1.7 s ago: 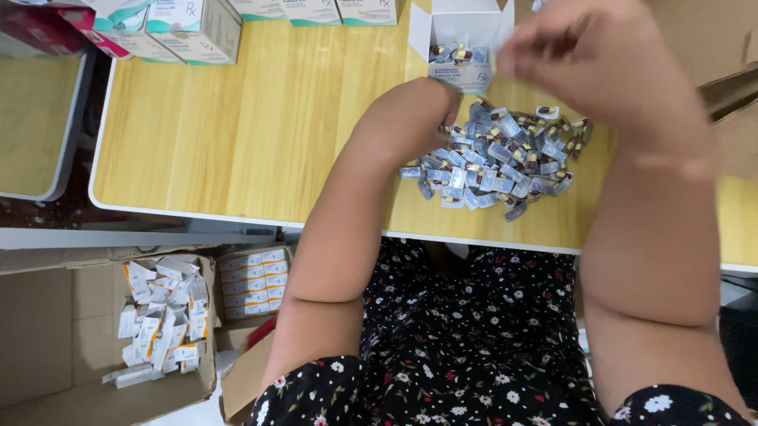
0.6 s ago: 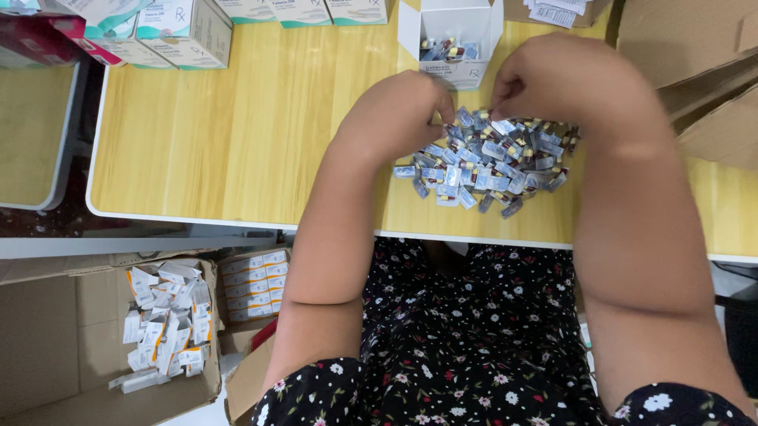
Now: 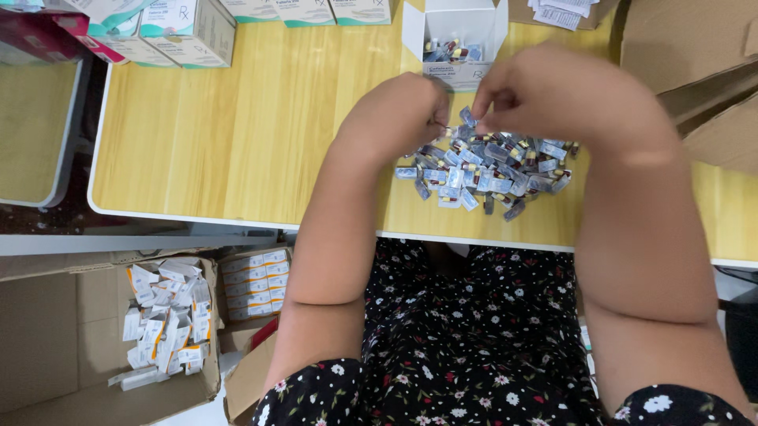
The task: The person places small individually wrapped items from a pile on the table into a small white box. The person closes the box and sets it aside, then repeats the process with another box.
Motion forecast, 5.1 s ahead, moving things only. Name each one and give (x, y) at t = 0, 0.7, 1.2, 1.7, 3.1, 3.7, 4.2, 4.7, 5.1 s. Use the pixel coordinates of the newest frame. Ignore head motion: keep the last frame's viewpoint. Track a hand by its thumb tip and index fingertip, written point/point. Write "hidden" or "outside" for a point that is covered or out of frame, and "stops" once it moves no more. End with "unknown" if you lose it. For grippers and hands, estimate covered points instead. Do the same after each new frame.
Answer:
blister-wrapped capsule: (449, 131) (451, 109) (454, 121) (454, 121) hidden hidden hidden hidden hidden
blister-wrapped capsule: hidden (432, 140) (432, 140) (432, 140) (432, 140) (435, 139) (450, 47) hidden hidden
blister-wrapped capsule: hidden hidden hidden hidden hidden hidden (467, 140) (473, 31) hidden
left hand: (436, 131)/(438, 120) (450, 78)/(446, 72) (436, 110)/(435, 105) (439, 41)/(438, 10) (448, 80)/(444, 73) (411, 152)/(413, 139) (444, 56)/(441, 46) (428, 128)/(436, 112) (422, 146)/(425, 132)
right hand: (488, 132)/(483, 115) (473, 155)/(467, 139) (501, 30)/(526, 27) (473, 132)/(470, 104) (498, 120)/(501, 114) (491, 67)/(499, 55) (480, 133)/(472, 131) (482, 43)/(488, 41) (464, 149)/(460, 134)

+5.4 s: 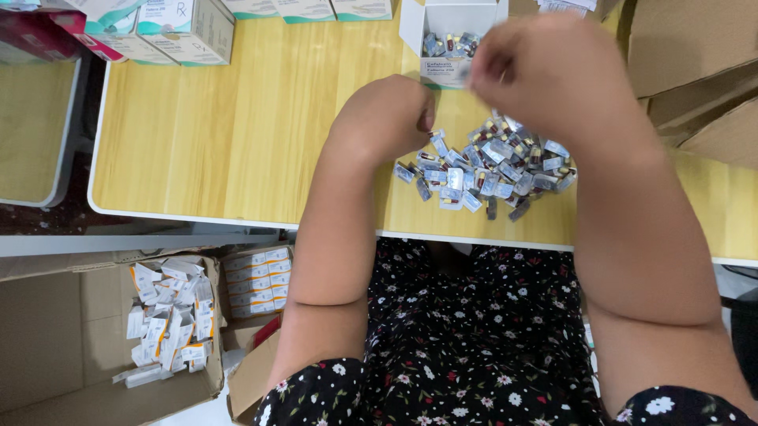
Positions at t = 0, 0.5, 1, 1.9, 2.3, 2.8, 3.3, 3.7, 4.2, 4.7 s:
blister-wrapped capsule: hidden hidden hidden hidden (425, 134) (426, 142) (440, 125) (447, 109) (431, 40) hidden
blister-wrapped capsule: hidden hidden hidden hidden hidden hidden hidden hidden (455, 127) (478, 16)
left hand: (417, 141)/(420, 132) (426, 100)/(422, 90) (446, 77)/(442, 61) (445, 112)/(440, 106) (438, 26)/(434, 0) (410, 151)/(414, 133) (435, 142)/(433, 118) (440, 115)/(439, 103) (435, 49)/(429, 30) (438, 149)/(444, 121)
right hand: (473, 78)/(479, 72) (475, 145)/(476, 117) (455, 139)/(465, 137) (502, 138)/(501, 108) (495, 124)/(489, 117) (526, 4)/(538, 5) outside (479, 126)/(477, 106) (447, 142)/(451, 127) (509, 15)/(528, 2)

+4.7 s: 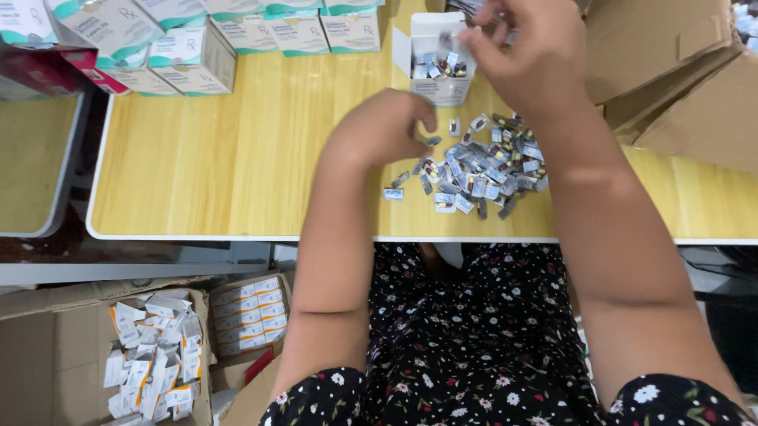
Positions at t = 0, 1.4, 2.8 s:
blister-wrapped capsule: (432, 141) (423, 155) hidden
left hand: (423, 156)/(427, 132) (410, 159)/(410, 149) (417, 150)/(409, 144)
right hand: (475, 40)/(490, 29) (462, 60)/(472, 58) (465, 67)/(471, 45)

